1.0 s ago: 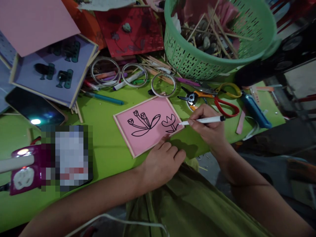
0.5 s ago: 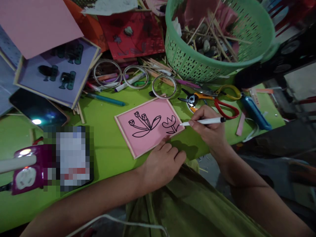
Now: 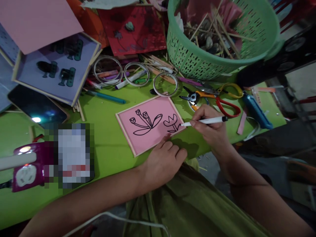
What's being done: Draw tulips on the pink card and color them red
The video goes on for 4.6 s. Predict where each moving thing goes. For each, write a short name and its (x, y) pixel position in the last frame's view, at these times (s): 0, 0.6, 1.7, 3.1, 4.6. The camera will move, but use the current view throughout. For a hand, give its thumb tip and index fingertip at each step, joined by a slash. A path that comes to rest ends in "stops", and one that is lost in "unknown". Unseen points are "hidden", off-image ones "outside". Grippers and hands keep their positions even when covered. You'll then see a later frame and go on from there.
white marker with black cap: (205, 121) (201, 121) (198, 122) (191, 104) (189, 115)
left hand: (177, 156)/(179, 157) (179, 157)/(179, 157) (178, 156)/(179, 157) (156, 112)/(154, 119) (161, 115)/(154, 124)
right hand: (189, 121)/(197, 126) (182, 123)/(193, 127) (183, 123)/(192, 128) (193, 102)/(190, 106) (179, 125)/(181, 121)

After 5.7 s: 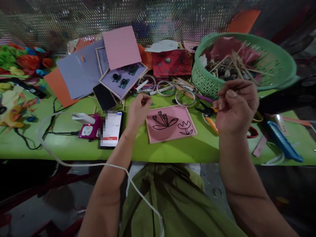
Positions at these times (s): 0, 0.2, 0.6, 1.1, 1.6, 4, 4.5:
left hand: (149, 102)/(151, 101) (150, 111)/(151, 110) (147, 111)/(150, 112) (147, 109)/(152, 108) (148, 107)/(153, 105) (133, 130)/(140, 143) (134, 126)/(137, 141)
right hand: (223, 96)/(230, 88) (230, 93)/(237, 87) (230, 95)/(235, 89) (221, 97)/(224, 90) (210, 94)/(213, 91) unknown

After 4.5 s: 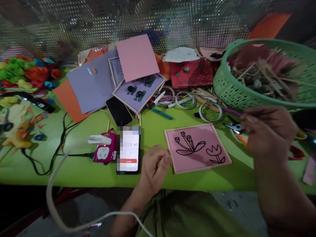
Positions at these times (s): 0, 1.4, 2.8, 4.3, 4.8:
peach marker: hidden hidden (197, 91) (194, 145) (200, 151)
left hand: (169, 155)/(168, 168) (173, 152)/(175, 154) (174, 155)/(174, 158) (174, 157)/(176, 145) (181, 158)/(177, 161)
right hand: (241, 119)/(248, 111) (236, 122)/(237, 120) (198, 93)/(197, 91) (187, 150)/(179, 147) (204, 167)/(190, 152)

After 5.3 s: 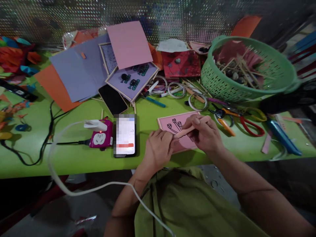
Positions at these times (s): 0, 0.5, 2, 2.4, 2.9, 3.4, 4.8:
peach marker: (192, 128) (215, 108) (194, 118) (193, 118) (197, 117) (192, 129) (189, 84)
left hand: (172, 138)/(169, 145) (167, 141)/(166, 148) (171, 151)/(172, 153) (171, 151)/(172, 153) (167, 144)/(169, 145) (169, 141)/(171, 140) (170, 137)/(170, 128)
right hand: (198, 112)/(195, 124) (219, 98)/(212, 109) (187, 120)/(189, 121) (187, 119)/(189, 121) (194, 117)/(195, 118) (188, 130)/(188, 132) (188, 86)/(185, 89)

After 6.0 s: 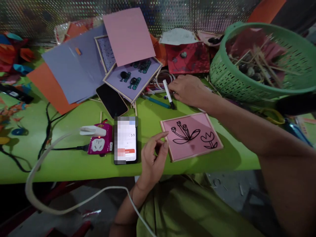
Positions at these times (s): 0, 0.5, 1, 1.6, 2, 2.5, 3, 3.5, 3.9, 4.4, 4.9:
white marker with purple end: hidden (168, 83) (192, 107) (211, 142) (224, 119) (205, 122) (202, 121) stops
left hand: (166, 142)/(167, 133) (165, 141)/(166, 134) (169, 138)/(168, 129) (188, 152)/(182, 155) (181, 158)/(181, 159) stops
right hand: (174, 94)/(168, 95) (166, 90)/(164, 87) (187, 106)/(191, 98) (212, 142)/(205, 141) (224, 119)/(220, 117) (200, 123)/(202, 125) (196, 122)/(199, 124) stops

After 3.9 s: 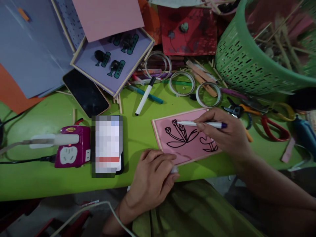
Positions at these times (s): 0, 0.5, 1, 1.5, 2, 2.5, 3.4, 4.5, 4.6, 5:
white marker with purple end: (201, 124) (201, 125) (201, 125) (202, 125) (211, 126) (203, 149) (191, 159) (179, 162) (176, 162) (179, 168)
left hand: (176, 172)/(175, 172) (176, 172)/(176, 172) (176, 172)/(175, 172) (176, 172)/(175, 171) (168, 168)/(171, 166) (165, 160)/(168, 159) (167, 166)/(168, 164) (158, 172)/(156, 157) (159, 174)/(158, 158) (160, 181)/(160, 161)
right hand: (196, 124)/(197, 127) (196, 125)/(197, 128) (195, 125)/(196, 128) (196, 125)/(197, 128) (204, 126)/(204, 127) (202, 152)/(199, 150) (185, 170)/(189, 166) (176, 170)/(177, 160) (175, 168)/(177, 162) (173, 171)/(175, 170)

